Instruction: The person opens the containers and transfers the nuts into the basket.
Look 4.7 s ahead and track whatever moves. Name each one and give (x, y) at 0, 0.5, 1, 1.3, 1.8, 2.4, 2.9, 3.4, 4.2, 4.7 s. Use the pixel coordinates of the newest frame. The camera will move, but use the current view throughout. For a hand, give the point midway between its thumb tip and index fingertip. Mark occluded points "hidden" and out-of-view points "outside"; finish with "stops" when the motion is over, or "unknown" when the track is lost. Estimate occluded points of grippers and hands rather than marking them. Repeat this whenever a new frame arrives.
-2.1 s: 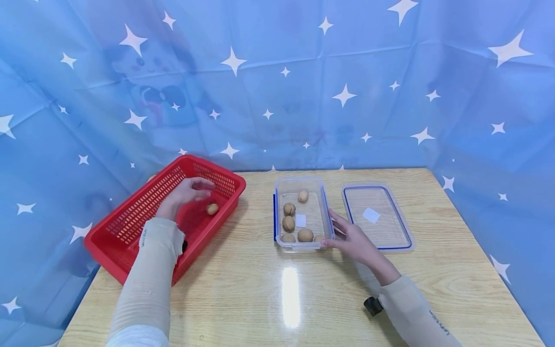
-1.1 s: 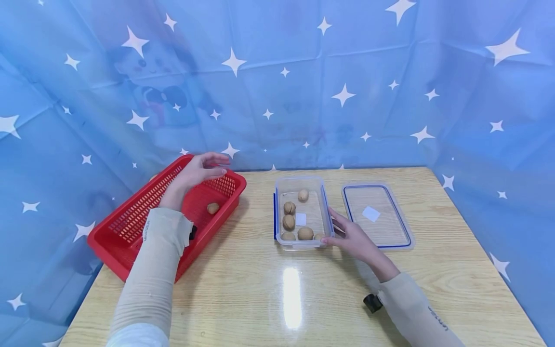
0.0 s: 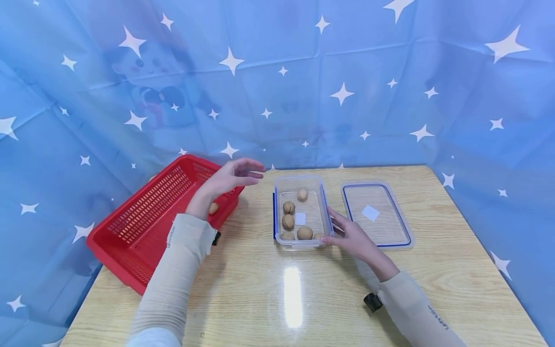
light brown walnut: hidden hidden hidden hidden (318, 233) (319, 235) (321, 231) (315, 205) (286, 172) (240, 159)
left hand: (267, 174) (289, 192) (311, 210) (320, 224) (323, 231) (327, 235) (329, 231) (323, 204) (292, 171) (247, 158)

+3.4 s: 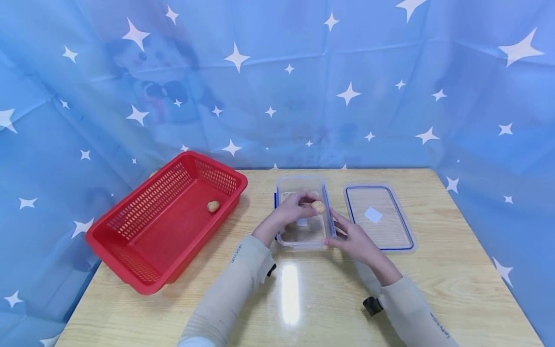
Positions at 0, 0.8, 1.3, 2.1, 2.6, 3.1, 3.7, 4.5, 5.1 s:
light brown walnut: (318, 206) (290, 172) (244, 158) (200, 174) (201, 188) (203, 199) (204, 206) stops
left hand: (326, 205) (296, 172) (251, 157) (205, 171) (207, 186) (210, 198) (210, 203) (210, 174) (233, 154)

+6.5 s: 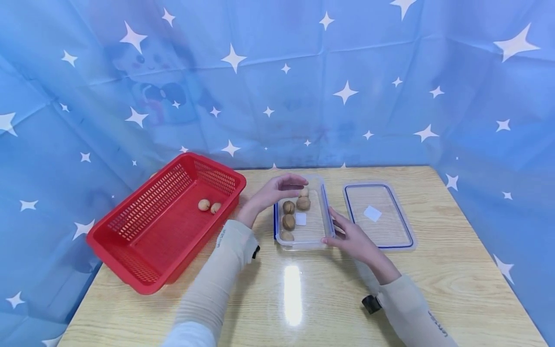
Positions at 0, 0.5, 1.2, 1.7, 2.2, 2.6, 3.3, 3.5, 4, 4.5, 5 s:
light brown walnut: (303, 203) (303, 203) (316, 219) (317, 220) (317, 219) (317, 215) (313, 197) (308, 190) (292, 169) (264, 152) (226, 144)
left hand: (311, 187) (321, 196) (326, 216) (327, 220) (328, 218) (326, 213) (321, 195) (315, 187) (299, 166) (270, 149) (232, 141)

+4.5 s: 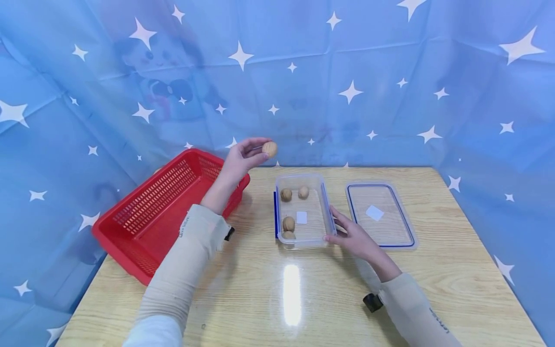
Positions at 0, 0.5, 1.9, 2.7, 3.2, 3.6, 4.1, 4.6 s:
light brown walnut: (270, 149) (233, 141) (197, 189) (200, 202) stops
left hand: (275, 147) (238, 138) (203, 187) (207, 200) (201, 190) (200, 177) (208, 164) (227, 148)

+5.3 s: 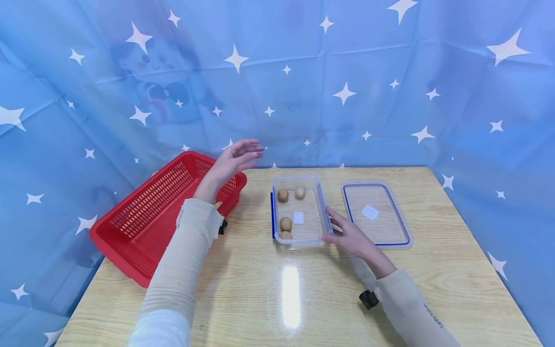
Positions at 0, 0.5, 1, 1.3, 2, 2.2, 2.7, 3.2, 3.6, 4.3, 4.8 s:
small pale walnut: (300, 193) (300, 193) (300, 193) (300, 193) (310, 196) (311, 197) (312, 199) (314, 201) (315, 202) (312, 196) (309, 193)
left hand: (265, 149) (287, 163) (308, 178) (311, 184) (316, 195) (318, 197) (318, 201) (320, 202) (322, 203) (320, 198) (317, 193)

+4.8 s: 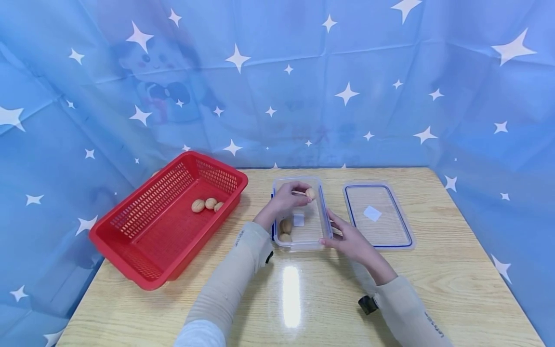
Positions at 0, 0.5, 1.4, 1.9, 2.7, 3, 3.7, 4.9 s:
small pale walnut: (310, 194) (303, 185) (277, 167) (258, 160) (221, 159) (210, 164) (194, 178) (189, 199)
left hand: (318, 194) (311, 185) (285, 167) (265, 160) (228, 158) (217, 162) (200, 177) (196, 198)

